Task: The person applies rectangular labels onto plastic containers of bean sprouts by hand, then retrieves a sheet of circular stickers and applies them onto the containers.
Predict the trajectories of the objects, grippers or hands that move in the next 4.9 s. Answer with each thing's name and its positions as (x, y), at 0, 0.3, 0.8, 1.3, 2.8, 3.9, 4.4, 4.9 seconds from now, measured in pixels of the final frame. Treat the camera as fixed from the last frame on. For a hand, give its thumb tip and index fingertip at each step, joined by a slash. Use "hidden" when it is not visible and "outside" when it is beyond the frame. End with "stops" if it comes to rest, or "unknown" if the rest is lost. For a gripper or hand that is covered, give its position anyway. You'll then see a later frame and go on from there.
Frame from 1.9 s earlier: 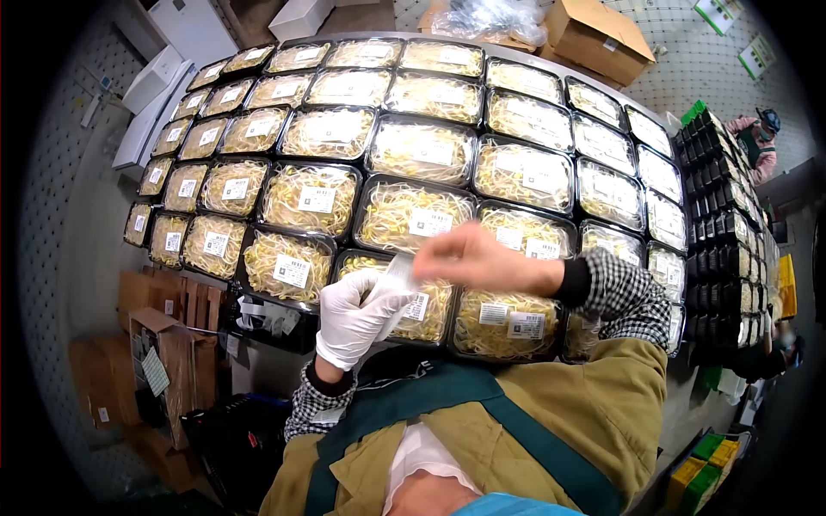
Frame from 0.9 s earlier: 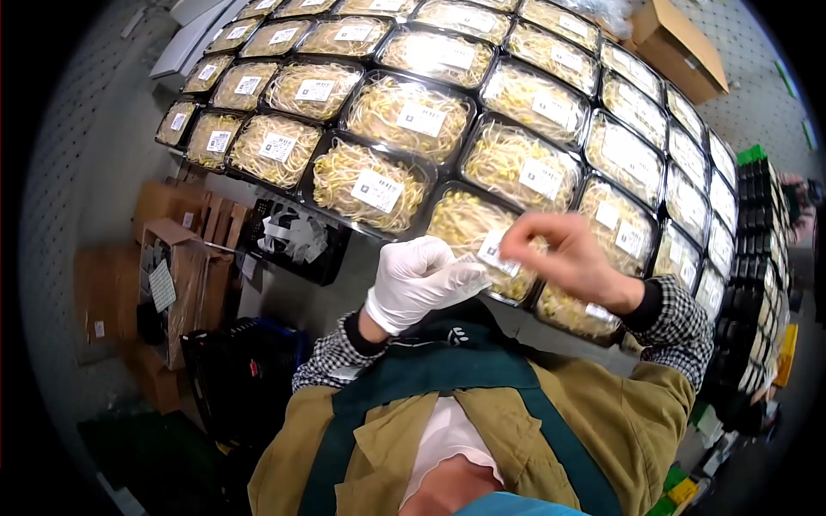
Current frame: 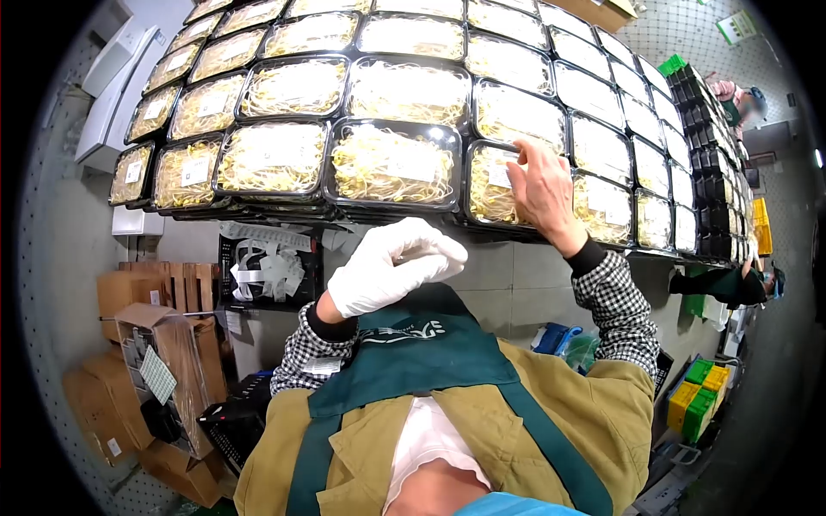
strip of white rectangular labels: (441, 268) (458, 248) (454, 216) (480, 298) (440, 134) (432, 133) (417, 143) (408, 131)
small white rectangular label: hidden (500, 179) (508, 105) stops
left hand: (444, 263)/(451, 253) (474, 228)/(465, 233) (462, 201)/(456, 200) (478, 301)/(497, 283) (441, 122)/(439, 91) (438, 122)/(437, 121) (419, 129)/(420, 124) (410, 106)/(407, 120)
right hand: (505, 169)/(516, 159) (514, 180)/(511, 181) (516, 99)/(523, 91) (509, 41)/(517, 45) (508, 1)/(515, 7) (498, 6)/(496, 4) (494, 5)/(495, 3) (450, 69)/(432, 68)

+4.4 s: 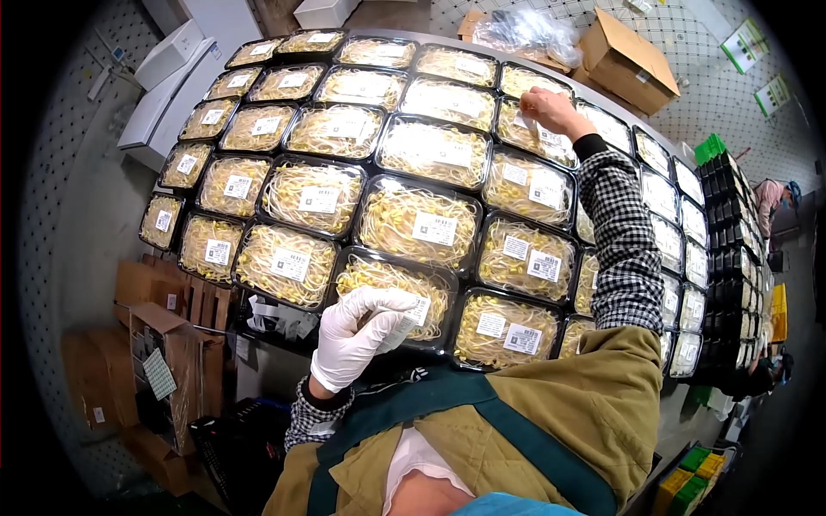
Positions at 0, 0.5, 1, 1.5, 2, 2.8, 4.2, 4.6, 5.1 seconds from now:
strip of white rectangular labels: (394, 329) (392, 306) (390, 332) (372, 312) (278, 367) (285, 350) (291, 326) (273, 305) (255, 326)
small white rectangular label: hidden hidden hidden hidden hidden (367, 237) (396, 208) stops
left hand: (397, 316)/(401, 306) (397, 282)/(394, 291) (400, 315)/(394, 303) (376, 290)/(370, 299) (282, 354)/(293, 337) (289, 345)/(298, 341) (292, 322)/(295, 324) (268, 294)/(270, 297) (256, 324)/(266, 293)
right hand: (527, 111)/(528, 108) (445, 239)/(430, 229) (528, 66)/(536, 67) (436, 148)/(429, 146) (361, 285)/(378, 285) (374, 239)/(384, 241) (310, 321)/(309, 315) (290, 236)/(297, 237) (414, 123)/(431, 124)

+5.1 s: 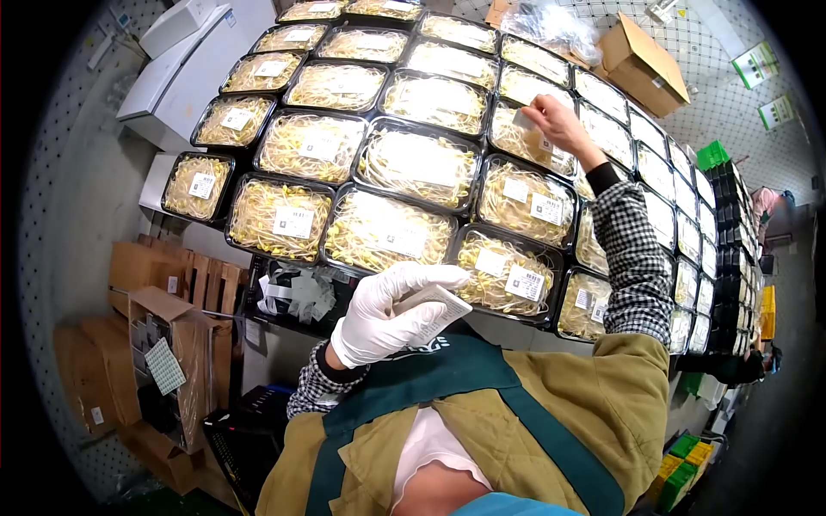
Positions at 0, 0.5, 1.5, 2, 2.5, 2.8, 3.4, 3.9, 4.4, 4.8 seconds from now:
strip of white rectangular labels: (436, 310) (445, 260) (454, 233) (431, 273) (410, 279) (292, 355) (306, 305) (303, 283) (284, 322) (316, 236)
small white rectangular label: hidden (445, 242) (528, 84) (528, 84) hidden hidden hidden hidden hidden hidden
small white rectangular label: hidden hidden (463, 206) (526, 50) hidden hidden hidden hidden hidden hidden
small white rectangular label: hidden hidden hidden hidden (417, 265) (370, 225) stops
small white rectangular label: hidden hidden hidden hidden hidden hidden (341, 249) (396, 147) stops
left hand: (440, 308)/(452, 270) (442, 246)/(436, 248) (456, 227)/(447, 238) (439, 270)/(434, 244) (419, 261)/(410, 263) (303, 354)/(314, 332) (310, 292)/(308, 299) (305, 267)/(312, 262) (298, 310)/(309, 302) (320, 218)/(323, 217)
right hand: (525, 111)/(535, 115) (470, 255)/(461, 252) (486, 205)/(471, 199) (525, 48)/(532, 47) (433, 267)/(429, 267) (373, 218)/(385, 215) (342, 251)/(345, 248) (398, 139)/(412, 131) (426, 76)/(436, 77) (408, 88)/(417, 84)

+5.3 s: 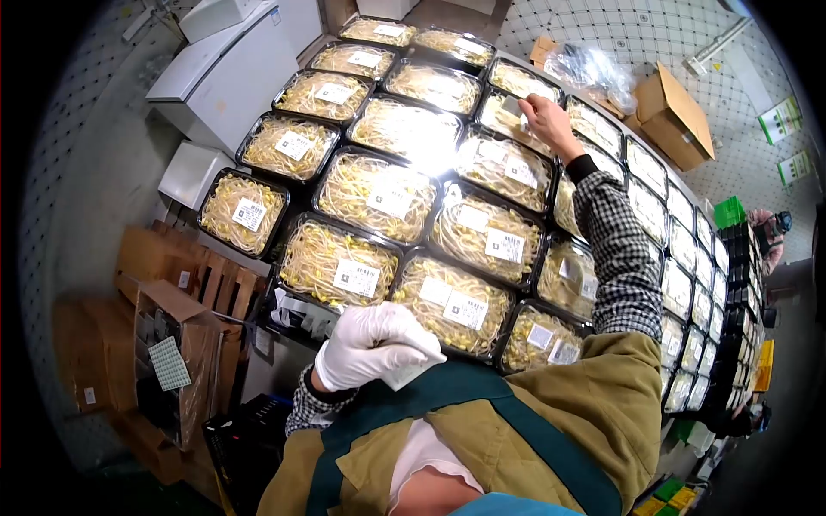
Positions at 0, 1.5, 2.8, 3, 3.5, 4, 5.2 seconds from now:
strip of white rectangular labels: (413, 368) (387, 357) (260, 367) (268, 336) (269, 353) (302, 310) (294, 299)
small white rectangular label: hidden hidden hidden (250, 330) (341, 189) hidden (343, 171)
left hand: (426, 364)/(431, 347) (392, 351)/(395, 335) (266, 359)/(267, 357) (268, 321)/(273, 330) (271, 338)/(278, 323) (301, 291)/(307, 288) (297, 292)/(303, 277)
right hand: (519, 102)/(525, 107) (521, 63)/(528, 66) (311, 242)/(320, 236) (273, 336)/(278, 331) (351, 177)/(370, 172) (348, 181)/(352, 178) (417, 71)/(432, 73)

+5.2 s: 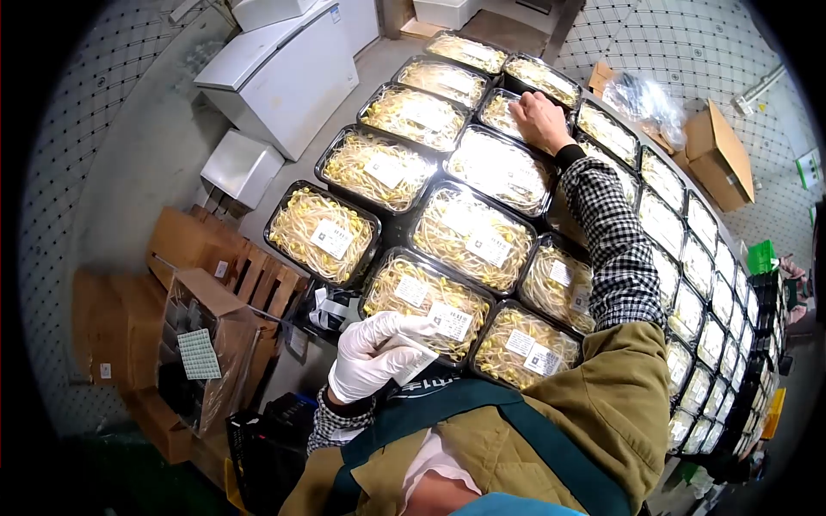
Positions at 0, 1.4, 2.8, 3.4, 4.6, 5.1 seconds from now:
strip of white rectangular labels: (414, 359) (405, 347) (318, 358) (327, 387) (345, 322) (353, 360)
small white rectangular label: hidden hidden (320, 336) (363, 152) hidden (356, 149)
small white rectangular label: hidden hidden hidden hidden (355, 299) (438, 66)
left hand: (421, 354)/(422, 335) (407, 335)/(410, 340) (316, 339)/(323, 344) (330, 382)/(333, 373) (337, 310)/(345, 316) (353, 362)/(364, 336)
right hand: (513, 106)/(526, 109) (521, 83)/(514, 71) (311, 356)/(324, 344) (359, 136)/(367, 129) (335, 310)/(338, 312) (429, 59)/(441, 58)

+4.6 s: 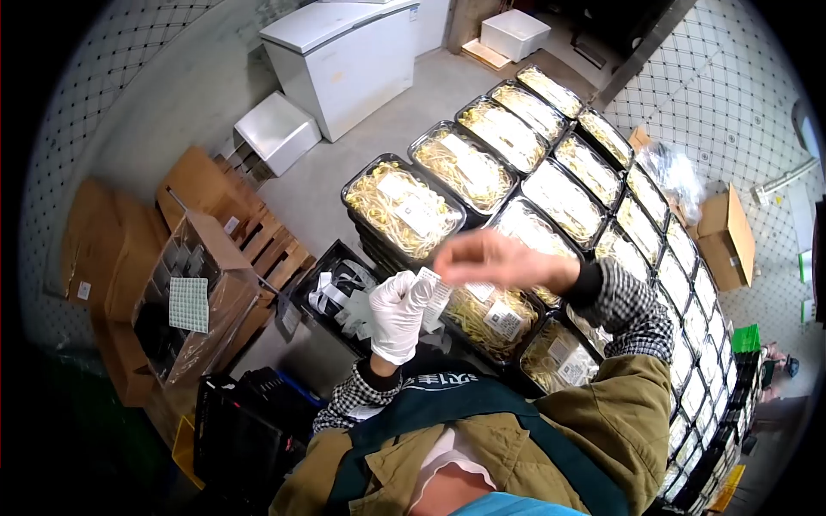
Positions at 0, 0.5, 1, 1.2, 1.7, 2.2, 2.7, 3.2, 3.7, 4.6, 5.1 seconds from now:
strip of white rectangular labels: (430, 297) (442, 333) (450, 300) (455, 281) (434, 265) (442, 303) (452, 321) (427, 359) hidden hidden hidden
small white rectangular label: (427, 280) (522, 95) hidden hidden hidden hidden (519, 100) hidden hidden hidden hidden
small white rectangular label: hidden hidden hidden (461, 259) (435, 247) (545, 66) (540, 73) hidden hidden hidden hidden
left hand: (428, 283)/(429, 291) (448, 333)/(452, 313) (453, 285)/(445, 303) (459, 274)/(456, 285) (434, 264)/(433, 260) (451, 293)/(451, 289) (460, 316)/(460, 297) (432, 360)/(436, 357) (451, 340)/(461, 340) (360, 372)/(358, 373) (201, 332)/(206, 336)
right hand: (450, 278)/(440, 283) (521, 87)/(529, 90) (481, 192)/(466, 188) (480, 271)/(473, 271) (471, 145)/(462, 162) (547, 62)/(551, 68) (536, 74)/(548, 73) (574, 148)/(574, 129) (583, 408)/(581, 397) (425, 487)/(424, 485) (295, 410)/(294, 408)

